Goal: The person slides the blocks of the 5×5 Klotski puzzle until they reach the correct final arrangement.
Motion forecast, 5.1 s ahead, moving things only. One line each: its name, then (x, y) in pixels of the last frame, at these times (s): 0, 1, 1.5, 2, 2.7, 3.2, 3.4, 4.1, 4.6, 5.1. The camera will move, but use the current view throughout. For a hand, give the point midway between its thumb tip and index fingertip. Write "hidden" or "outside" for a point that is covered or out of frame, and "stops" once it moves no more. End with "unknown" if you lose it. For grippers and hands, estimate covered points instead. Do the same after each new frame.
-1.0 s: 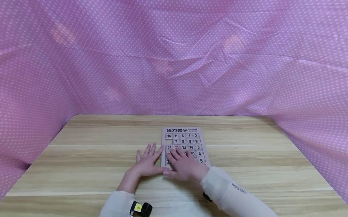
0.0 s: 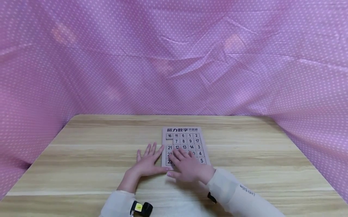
right hand: (166, 163) (181, 149) (180, 151) unknown

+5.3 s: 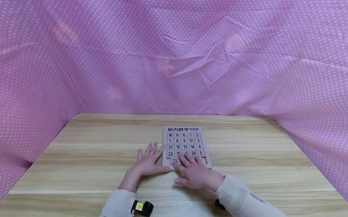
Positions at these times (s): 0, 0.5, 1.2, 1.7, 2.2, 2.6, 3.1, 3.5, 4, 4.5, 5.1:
number tile 22: (171, 154) (171, 154) (171, 154) (171, 155) (170, 157) (171, 159) stops
number tile 4: (200, 146) (200, 146) (200, 146) (200, 146) (200, 146) (200, 146) (200, 146) (200, 146) (198, 147) (192, 147) (192, 147)
number tile 12: (178, 147) (178, 147) (178, 147) (178, 147) (178, 147) (178, 147) (178, 147) (178, 147) (176, 146) (171, 148) (170, 147)
number tile 13: (185, 146) (185, 146) (185, 146) (185, 146) (185, 146) (185, 146) (185, 146) (185, 146) (183, 146) (178, 148) (177, 147)
number tile 14: (192, 146) (192, 146) (192, 146) (192, 146) (192, 146) (192, 146) (192, 146) (192, 146) (191, 147) (185, 148) (185, 147)

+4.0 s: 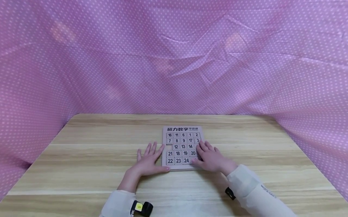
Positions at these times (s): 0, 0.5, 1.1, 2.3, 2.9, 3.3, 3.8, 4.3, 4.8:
number tile 3: (198, 140) (198, 140) (198, 142) (199, 147) stops
right hand: (191, 153) (185, 153) (192, 147) (194, 152) (192, 150) (176, 149) (168, 148) (188, 151) (192, 150)

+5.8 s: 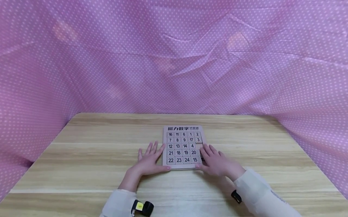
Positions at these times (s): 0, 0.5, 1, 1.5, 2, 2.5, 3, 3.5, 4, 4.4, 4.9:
number tile 4: (192, 146) (192, 146) (192, 146) (192, 146) (192, 146) (192, 146) hidden hidden hidden (199, 145) (199, 145)
number tile 5: hidden hidden hidden (200, 146) (201, 150) stops
number tile 10: hidden hidden hidden (202, 153) (203, 157) (203, 160) hidden hidden hidden hidden hidden
number tile 12: (171, 146) (171, 146) (171, 146) (171, 146) (171, 146) (171, 146) (171, 146) (173, 146) (176, 146) stops
number tile 13: (178, 146) (178, 146) (178, 146) (178, 146) (178, 146) (178, 146) (178, 146) (180, 146) (183, 146) stops

